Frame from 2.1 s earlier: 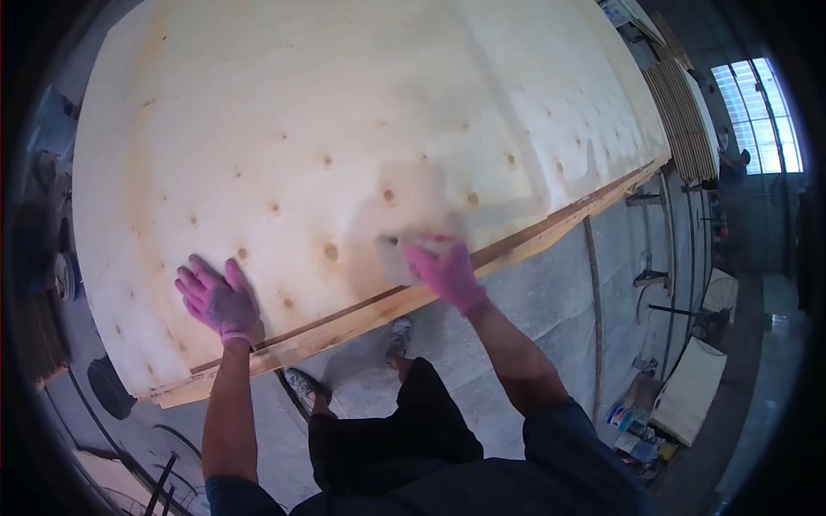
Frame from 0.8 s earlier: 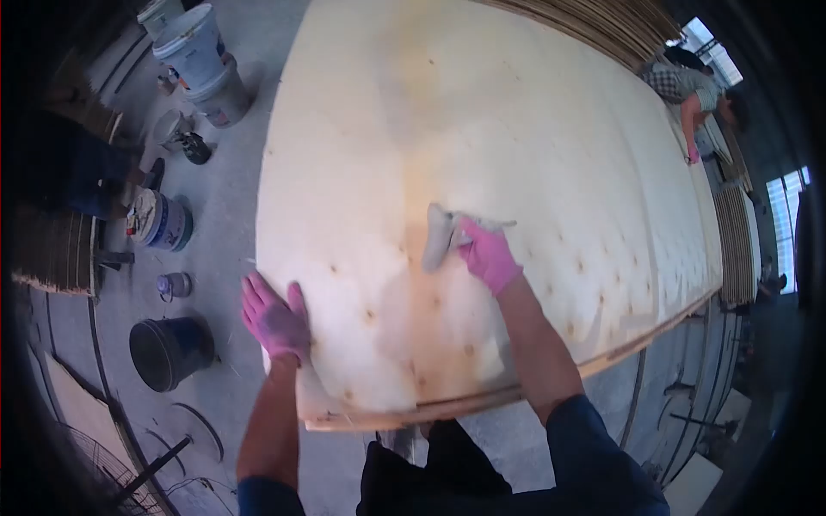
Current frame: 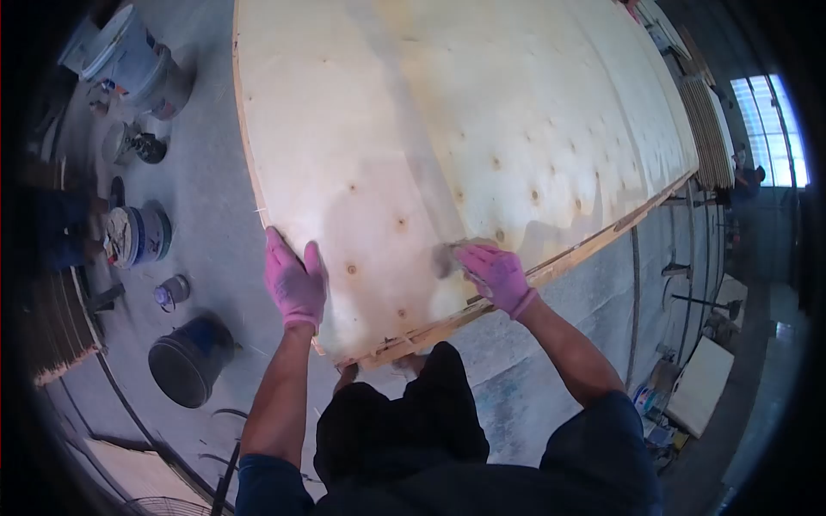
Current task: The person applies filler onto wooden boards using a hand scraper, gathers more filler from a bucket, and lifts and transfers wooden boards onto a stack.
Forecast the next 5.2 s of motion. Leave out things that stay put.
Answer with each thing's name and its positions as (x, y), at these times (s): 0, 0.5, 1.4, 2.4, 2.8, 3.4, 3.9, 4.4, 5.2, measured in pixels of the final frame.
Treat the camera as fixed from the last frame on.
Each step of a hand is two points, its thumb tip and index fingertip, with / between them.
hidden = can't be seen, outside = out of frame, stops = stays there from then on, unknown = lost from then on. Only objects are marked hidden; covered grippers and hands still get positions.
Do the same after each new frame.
hand scraper loaded with grey filler: (454, 257) (433, 304) (305, 242) outside hidden hidden hidden hidden hidden
left hand: (311, 246)/(269, 229) (308, 247)/(274, 228) (120, 283)/(121, 273) (144, 52)/(148, 54) outside outside unknown
right hand: (465, 259)/(458, 249) (435, 318)/(432, 300) (322, 240)/(328, 234) outside unknown

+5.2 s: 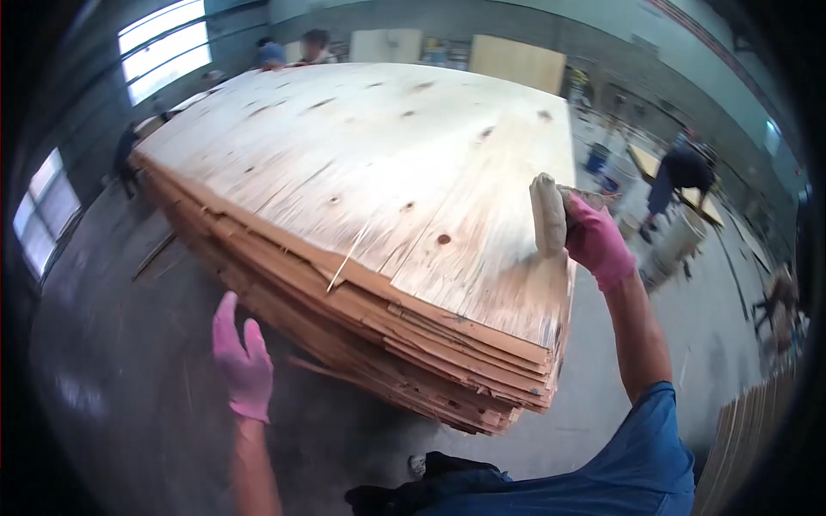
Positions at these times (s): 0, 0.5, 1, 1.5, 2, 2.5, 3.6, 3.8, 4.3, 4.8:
hand scraper loaded with grey filler: (555, 213) (549, 281) (466, 243) (512, 90) (492, 123) (460, 197) (302, 164) (253, 189) (249, 136) (294, 187)
left hand: (248, 325)/(231, 298) (323, 283)/(329, 259) (231, 276)/(248, 255) (245, 156)/(248, 139) (248, 151)/(254, 134) (220, 154)/(224, 145) (191, 146)/(193, 141) (189, 149)/(190, 142) (182, 148)/(186, 140) (183, 148)/(184, 140)
right hand: (560, 208)/(552, 194) (562, 266)/(553, 249) (474, 226)/(475, 212) (514, 68)/(518, 75) (494, 116)/(501, 115) (476, 180)/(477, 176) (300, 150)/(315, 152) (253, 183)/(260, 179) (241, 136)/(253, 133) (295, 174)/(303, 178)

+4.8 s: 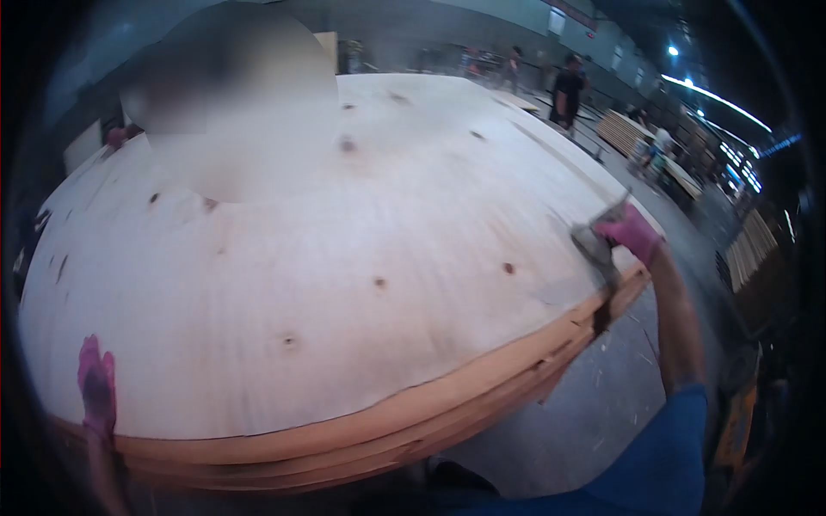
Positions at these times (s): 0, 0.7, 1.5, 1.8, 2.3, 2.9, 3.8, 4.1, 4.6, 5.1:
hand scraper loaded with grey filler: (596, 236) (255, 112) (215, 289) (223, 281) (167, 332) (233, 362) (134, 152) (194, 173) (95, 216) (62, 295)
left hand: (103, 356)/(91, 337) (68, 342)/(58, 326) (58, 351)/(51, 337) (53, 361)/(47, 347) (50, 361)/(44, 340) (45, 360)/(40, 347) unknown
right hand: (597, 225)/(601, 225) (259, 99)/(259, 104) (222, 284)/(225, 275) (216, 269)/(221, 258) (161, 338)/(172, 321) (226, 353)/(233, 335) (128, 126)/(138, 127) (188, 159)/(201, 156) (88, 219)/(98, 202) (53, 285)/(64, 270)

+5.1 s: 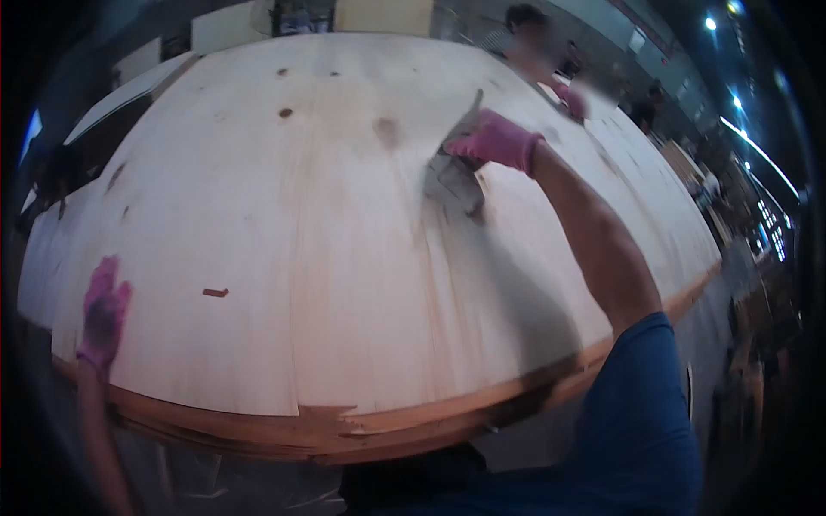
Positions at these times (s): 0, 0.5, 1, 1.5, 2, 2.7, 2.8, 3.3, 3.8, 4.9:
hand scraper loaded with grey filler: (456, 174) (390, 257) (333, 71) (315, 87) (280, 235) (237, 395) (169, 388) (83, 262) (44, 314) (195, 80)
left hand: (121, 289)/(112, 261) (100, 290)/(87, 262) (91, 288)/(78, 259) (95, 291)/(80, 260) (81, 297)/(71, 268) (62, 304)/(59, 280) (62, 315)/(57, 286) (48, 318)/(57, 306) (50, 329)/(57, 309) (148, 174)/(153, 174)
right hand: (456, 155)/(468, 147) (395, 238)/(391, 218) (340, 51)/(340, 59) (312, 81)/(323, 74) (286, 236)/(292, 220) (246, 403)/(229, 374) (171, 395)/(165, 369) (72, 241)/(83, 235) (40, 311)/(44, 301) (193, 77)/(198, 77)

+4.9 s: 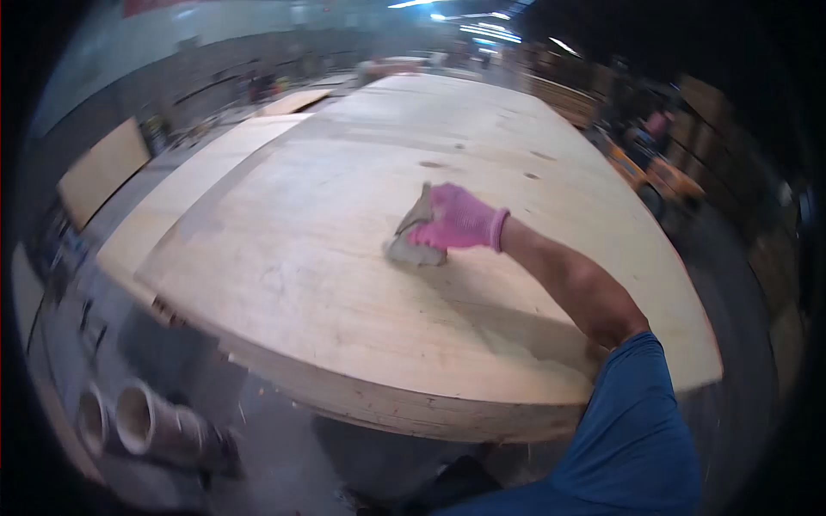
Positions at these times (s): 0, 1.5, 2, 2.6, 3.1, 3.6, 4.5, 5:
hand scraper loaded with grey filler: (414, 239) (430, 128) (435, 168) (211, 128) (310, 72) (399, 70) (445, 111) (442, 103)
left hand: outside/(301, 514) (133, 269)/(146, 235) (124, 287)/(137, 248) (134, 240)/(146, 233) (218, 205)/(227, 200) (297, 127)/(303, 117) (335, 83)/(348, 89) (359, 86)/(372, 93)
right hand: (413, 235)/(428, 225) (433, 107)/(438, 110) (428, 160)/(445, 153) (208, 113)/(220, 113) (304, 66)/(316, 62) (399, 59)/(405, 62) (445, 103)/(459, 106) (439, 101)/(445, 105)

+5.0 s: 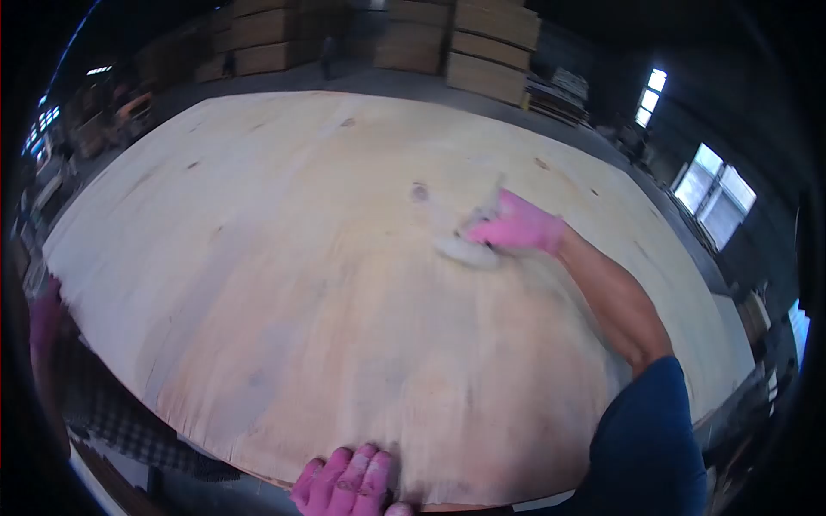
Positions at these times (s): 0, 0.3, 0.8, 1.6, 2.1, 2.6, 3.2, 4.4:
hand scraper loaded with grey filler: (471, 240) (653, 218) (605, 200) (611, 264) (642, 417) (643, 446) (395, 374) (114, 225)
left hand: (410, 508)/(378, 454) (448, 432)/(417, 392) (445, 408)/(407, 381) (475, 391)/(454, 359) (495, 385)/(492, 347) (590, 346)/(578, 309) (184, 424)/(171, 397) (132, 346)/(138, 342)
right hand: (474, 241)/(472, 236) (656, 210)/(655, 211) (613, 191)/(607, 192) (614, 264)/(602, 248) (652, 405)/(648, 385) (655, 438)/(644, 428) (403, 354)/(430, 319) (113, 226)/(117, 220)

